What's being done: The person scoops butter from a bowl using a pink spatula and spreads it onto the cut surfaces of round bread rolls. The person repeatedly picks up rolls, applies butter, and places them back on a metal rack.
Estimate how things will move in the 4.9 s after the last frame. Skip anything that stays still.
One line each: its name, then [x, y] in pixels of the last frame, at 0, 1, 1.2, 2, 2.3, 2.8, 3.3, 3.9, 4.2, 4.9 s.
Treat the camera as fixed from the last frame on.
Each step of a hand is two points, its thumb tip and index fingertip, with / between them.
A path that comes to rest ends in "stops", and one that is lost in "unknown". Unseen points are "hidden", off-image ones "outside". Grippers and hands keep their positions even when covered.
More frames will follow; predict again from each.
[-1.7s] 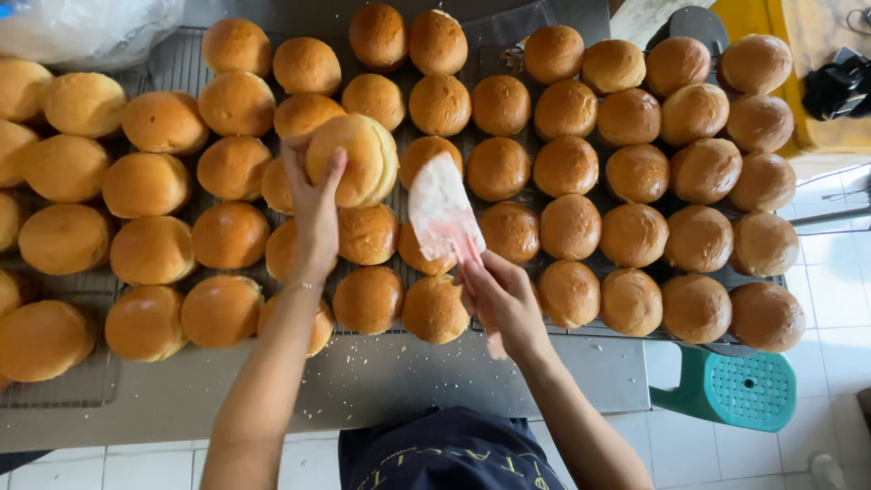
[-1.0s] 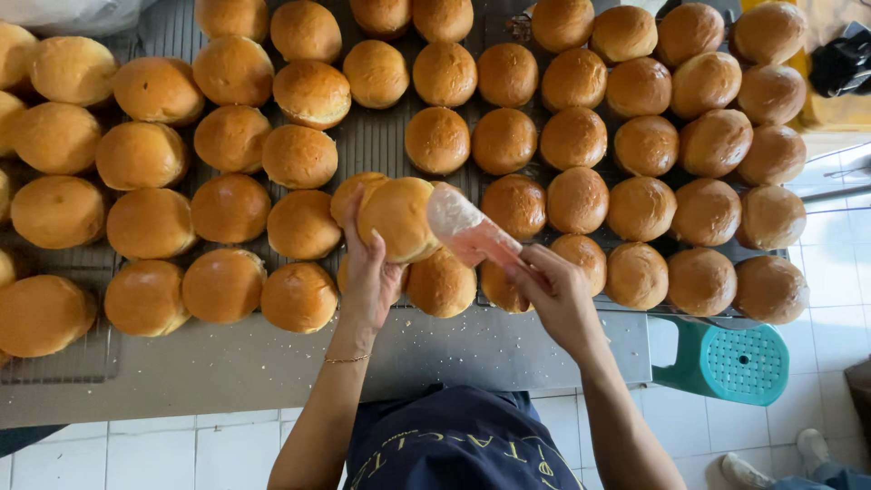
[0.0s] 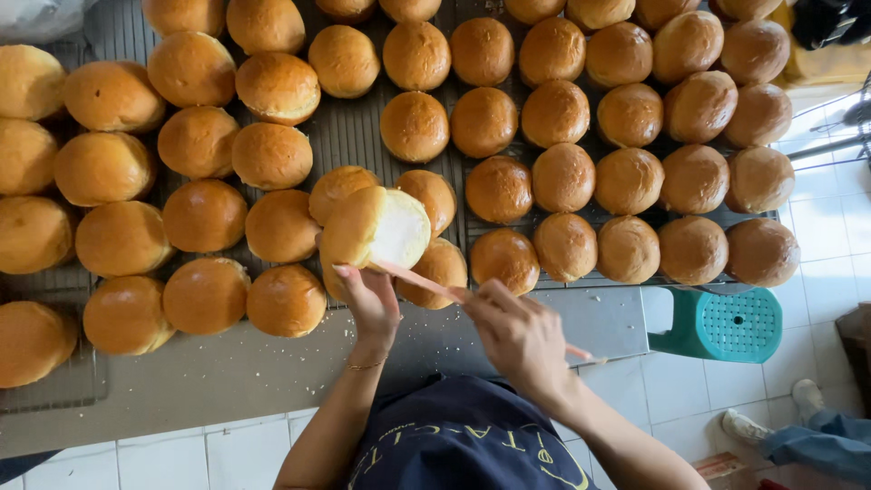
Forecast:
pink spatula: [442, 290] [509, 218] [530, 215] [430, 219] [484, 232] [483, 248] [461, 277] [555, 241] [593, 200] outside
blue-rimmed butter bowl in a plastic bag: [27, 11] [27, 11] [27, 11] [27, 11] [27, 11] [27, 11] [27, 11] [27, 11] [27, 11] outside
round bread roll: [374, 231] [355, 137] [350, 135] [336, 131] stops
round bread roll: [414, 127] [414, 127] [414, 127] [374, 190] [403, 207] [397, 220] [390, 218] [425, 126] [415, 135] [415, 135]
left hand: [337, 272]/[335, 227] [355, 115]/[338, 103] [365, 127]/[356, 112] [352, 221]/[376, 200] [382, 245]/[364, 215] [366, 270]/[363, 224] [357, 261]/[363, 221] [432, 102]/[408, 94] [316, 85]/[290, 76] outside
right hand: [478, 309]/[464, 304] [512, 247]/[505, 255] [531, 242]/[521, 249] [437, 251]/[428, 263] [504, 261]/[493, 243] [511, 290]/[495, 270] [488, 294]/[460, 281] [572, 273]/[574, 292] [597, 233]/[583, 229] outside

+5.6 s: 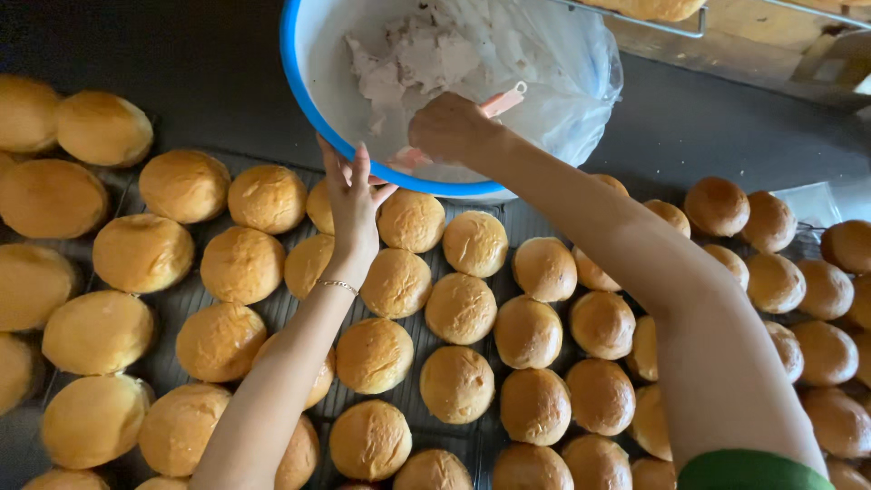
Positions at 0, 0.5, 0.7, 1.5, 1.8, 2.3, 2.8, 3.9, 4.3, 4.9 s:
pink spatula: [456, 129] [455, 96] [557, 157] outside outside outside outside outside outside outside
blue-rimmed butter bowl in a plastic bag: [435, 75] [738, 277] stops
round bread roll: [725, 267] [725, 267] [725, 267] [725, 267] [725, 267] [725, 267] [765, 389] [717, 451] [700, 452] [748, 374]
left hand: [359, 156]/[319, 137] [355, 165]/[308, 144] [371, 214]/[310, 194] [768, 338]/[739, 309] [743, 378]/[724, 325] [763, 315]/[748, 258] [765, 413]/[767, 395] outside/[689, 441] outside/[674, 436] [759, 395]/[740, 359]
right hand: [439, 146]/[446, 153] [468, 115]/[466, 129] [573, 173]/[564, 189] outside outside outside outside outside outside outside

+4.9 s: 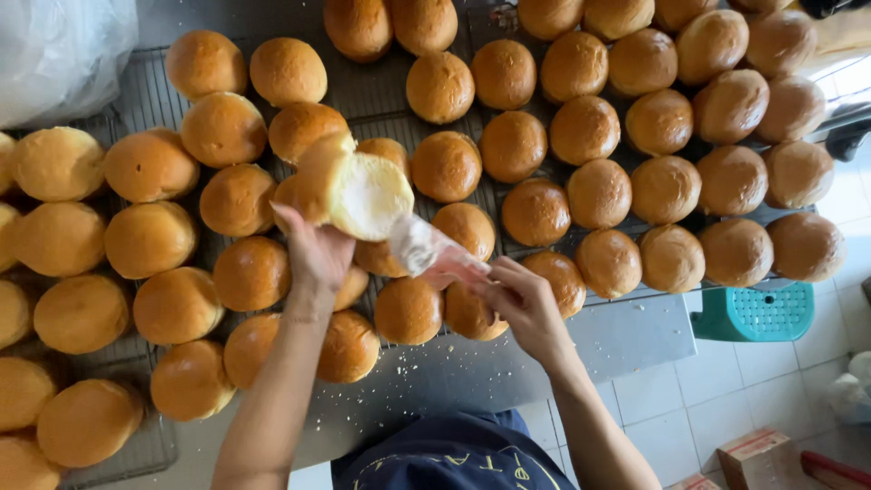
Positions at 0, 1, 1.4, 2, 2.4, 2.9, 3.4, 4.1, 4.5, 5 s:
pink spatula: [463, 267] [466, 221] [451, 277] [458, 298] [452, 279] [570, 209] [564, 227] [398, 304] [411, 311] [447, 274]
round bread roll: [351, 188] [367, 101] stops
round bread roll: [440, 87] [409, 213] [363, 250] [370, 254] [379, 232] [443, 85] [432, 90] stops
round bread roll: [359, 26] [359, 26] [359, 26] [359, 26] [359, 26] [359, 26] outside [344, 276] [355, 261] [377, 227]
left hand: [284, 206]/[327, 175] [378, 209]/[400, 191] [327, 286]/[325, 256] [331, 301]/[338, 258] [343, 256]/[341, 223] [458, 67]/[439, 60] outside [303, 298]/[319, 274] [334, 303]/[304, 275] [353, 251]/[316, 218]
right hand: [476, 291]/[489, 314] [476, 247]/[464, 257] [466, 301]/[463, 297] [474, 322]/[471, 319] [467, 290]/[460, 290] [576, 235]/[587, 264] [569, 253]/[557, 261] [409, 330]/[401, 331] [446, 338]/[428, 332] [466, 295]/[464, 290]

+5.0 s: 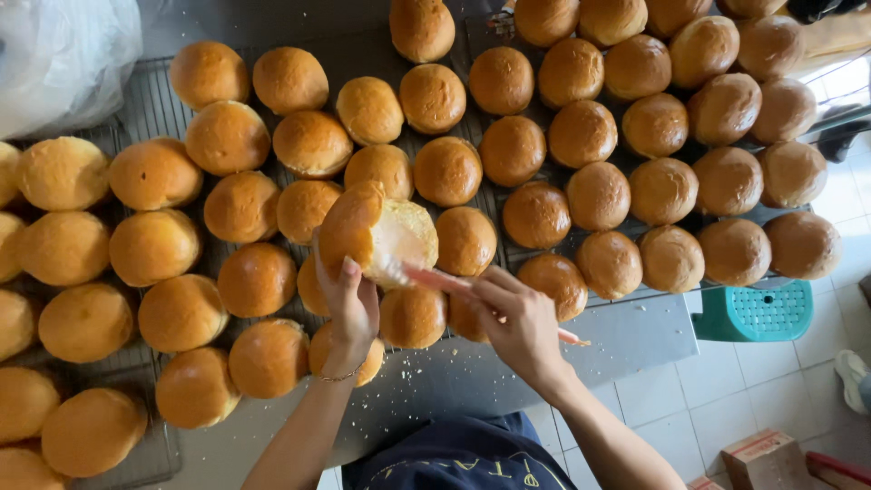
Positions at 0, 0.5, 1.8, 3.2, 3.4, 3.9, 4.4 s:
pink spatula: [449, 283] [553, 166] [454, 306] [721, 179] [728, 148] [618, 221] [614, 287]
round bread roll: [378, 237] [349, 25] [350, 48] stops
round bread roll: [422, 27] [422, 27] [358, 274] [425, 44] [414, 36] stops
round bread roll: [501, 80] [501, 80] [501, 80] [501, 80] [509, 79] [584, 193] [516, 279]
left hand: [356, 261]/[318, 228] outside/[327, 4] [300, 313]/[316, 271] [460, 25]/[444, 0] [547, 92]/[503, 30] [595, 227]/[609, 217] [532, 314]/[506, 246]
right hand: [468, 303]/[466, 299] [563, 186]/[567, 225] [466, 331]/[461, 331] [727, 198]/[712, 212] [736, 169]/[719, 177] [638, 246]/[622, 253] [623, 315]/[607, 325]

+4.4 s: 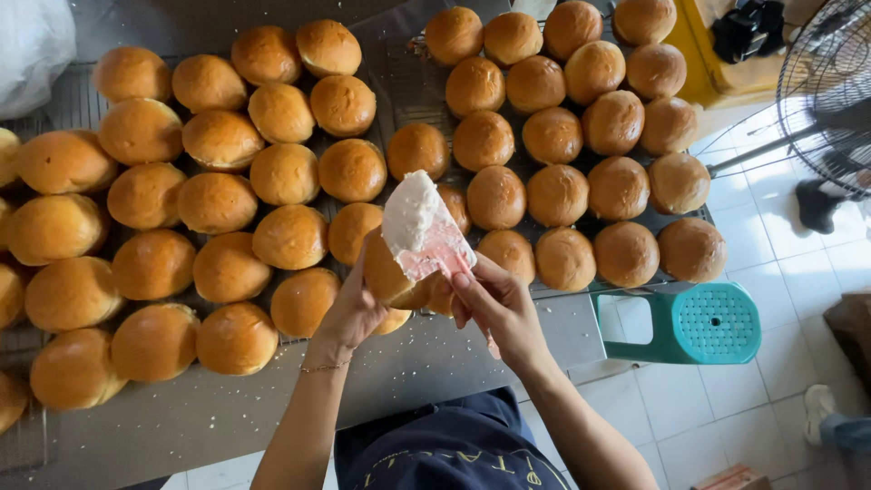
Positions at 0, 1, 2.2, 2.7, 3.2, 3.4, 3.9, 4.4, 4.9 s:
pink spatula: [450, 259] [439, 289] [585, 215] [541, 215] [431, 250] [466, 254] [483, 266] [485, 249] [572, 227]
round bread roll: [399, 268] [384, 245] [420, 98] [413, 102] stops
round bread roll: [418, 151] [418, 151] [418, 151] [419, 138] [371, 233] [387, 234] [402, 239] [403, 184] [422, 167]
left hand: [395, 293]/[383, 233] [377, 272]/[381, 256] [430, 73]/[424, 66] [434, 155]/[398, 116] [331, 252]/[349, 220] [346, 255]/[345, 239] [366, 259]/[357, 229] [353, 179]/[370, 168] [458, 206]/[413, 163]
right hand: [457, 285]/[446, 297] [464, 314]/[451, 310] [588, 233]/[577, 239] [541, 238]/[529, 241] [433, 275]/[426, 286] [474, 275]/[468, 269] [496, 298]/[494, 295] [508, 261]/[496, 259] [568, 249]/[560, 252]

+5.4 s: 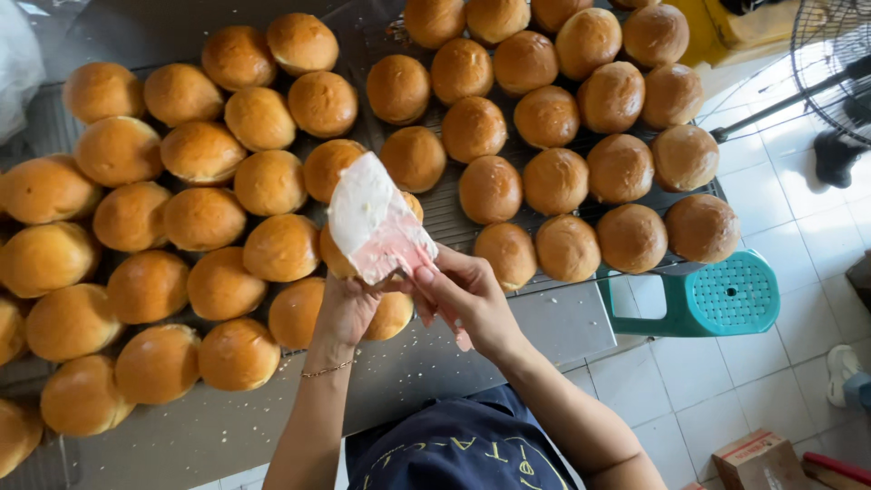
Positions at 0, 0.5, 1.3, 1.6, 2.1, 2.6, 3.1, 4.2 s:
pink spatula: [410, 256] [414, 267] [457, 272] [495, 304] [464, 301] [585, 271] [550, 262] [471, 331]
round bread roll: [367, 242] [387, 267] [392, 239] [397, 269] [402, 257] [451, 237] [429, 228] [429, 228]
round bread roll: [450, 285] [450, 285] [450, 285] [450, 285] [450, 285] [450, 285] [446, 280] [406, 267]
left hand: [353, 272]/[362, 232] [362, 264]/[367, 241] [376, 284]/[350, 246] [374, 307]/[384, 253] [382, 286]/[373, 251] [464, 220]/[455, 213] [475, 299]/[423, 245] [381, 306]/[378, 266]
right hand: [423, 277]/[415, 292] [422, 296]/[409, 299] [476, 296]/[461, 285] [499, 331]/[492, 331] [480, 320]/[470, 315] [584, 290]/[570, 295] [557, 284]/[541, 294] [496, 345]/[478, 327]

